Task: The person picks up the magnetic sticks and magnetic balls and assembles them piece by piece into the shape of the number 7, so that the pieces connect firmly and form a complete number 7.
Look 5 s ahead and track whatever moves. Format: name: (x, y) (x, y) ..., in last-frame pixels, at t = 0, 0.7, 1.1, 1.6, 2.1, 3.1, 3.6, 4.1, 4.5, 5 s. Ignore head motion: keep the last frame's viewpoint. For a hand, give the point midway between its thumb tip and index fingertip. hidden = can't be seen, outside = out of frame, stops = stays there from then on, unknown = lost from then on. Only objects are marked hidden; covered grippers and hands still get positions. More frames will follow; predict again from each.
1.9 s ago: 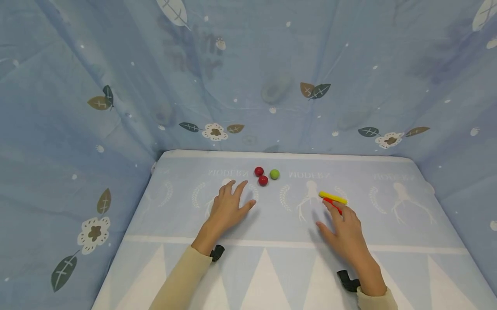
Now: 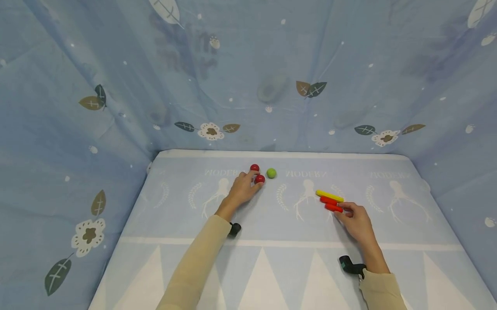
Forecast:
red magnetic ball: (260, 179) (260, 180) (259, 180) (257, 185) (251, 196) (246, 214) stops
short red magnetic stick: (334, 208) (334, 208) (333, 208) (331, 206) (316, 205) (288, 212) (275, 213) (263, 215) (261, 215) (259, 216)
left hand: (259, 178) (258, 179) (258, 179) (256, 185) (250, 196) (245, 215) stops
right hand: (336, 210) (337, 211) (337, 211) (333, 210) (318, 208) (290, 214) (276, 216) (264, 217) stops

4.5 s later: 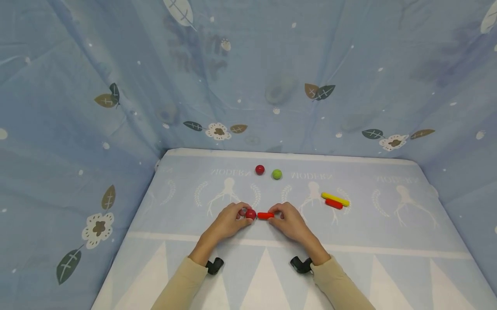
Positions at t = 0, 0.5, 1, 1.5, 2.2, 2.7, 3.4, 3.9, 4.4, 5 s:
green magnetic ball: (277, 174) (277, 174) (277, 174) (277, 174) (277, 174) (277, 174) (280, 178) (286, 196) (285, 210) (282, 217)
right hand: (266, 218) (265, 218) (266, 216) (277, 184) (276, 172) (275, 173) (277, 179) (283, 197) (282, 211) (279, 218)

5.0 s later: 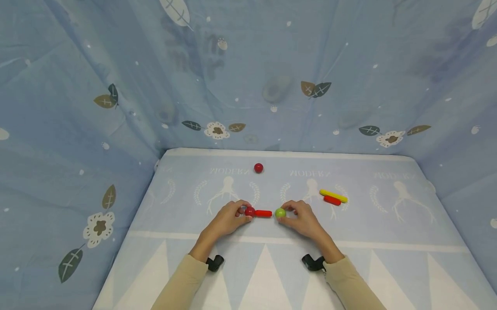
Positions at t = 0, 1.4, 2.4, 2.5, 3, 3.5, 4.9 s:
short red magnetic stick: (332, 201) (332, 201) (332, 201) (332, 201) (332, 201) (332, 201) (318, 204)
right hand: (278, 216) (275, 216) (303, 207) (309, 205) (330, 200) (335, 203) (320, 206)

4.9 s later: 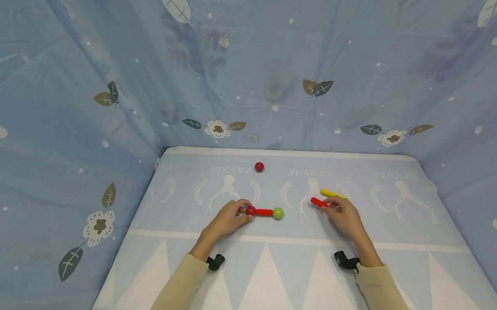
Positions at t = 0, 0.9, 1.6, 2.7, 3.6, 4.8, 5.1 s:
short red magnetic stick: (319, 203) (278, 221) (258, 240) (257, 243) stops
right hand: (321, 206) (280, 224) (260, 241) (258, 244) (271, 236) (320, 208) (330, 197)

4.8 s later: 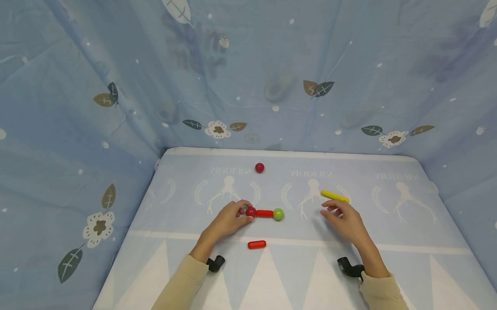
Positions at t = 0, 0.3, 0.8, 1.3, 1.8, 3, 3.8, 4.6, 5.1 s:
long yellow magnetic stick: (335, 196) (335, 196) (335, 196) (334, 197) (334, 197) (317, 200) (303, 208) (291, 218) (284, 225)
right hand: (321, 209) (331, 198) (332, 189) (329, 194) (328, 195) (316, 194) (302, 203) (291, 212) (284, 221)

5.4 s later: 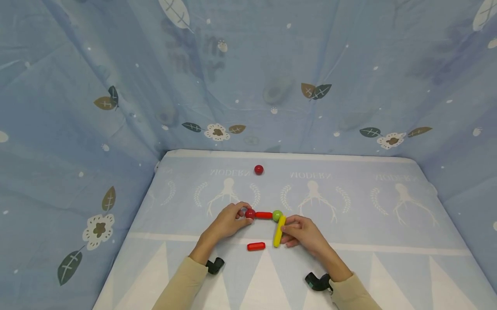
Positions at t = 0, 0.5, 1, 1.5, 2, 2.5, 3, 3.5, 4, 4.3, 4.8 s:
short red magnetic stick: (256, 246) (256, 246) (256, 246) (256, 246) (256, 246) (256, 246) (256, 246) (256, 247) (256, 246) (259, 250) (264, 263)
left hand: (250, 217) (250, 217) (250, 216) (250, 216) (247, 213) (255, 237) (259, 248) (258, 249) (259, 248) (260, 251) (263, 262)

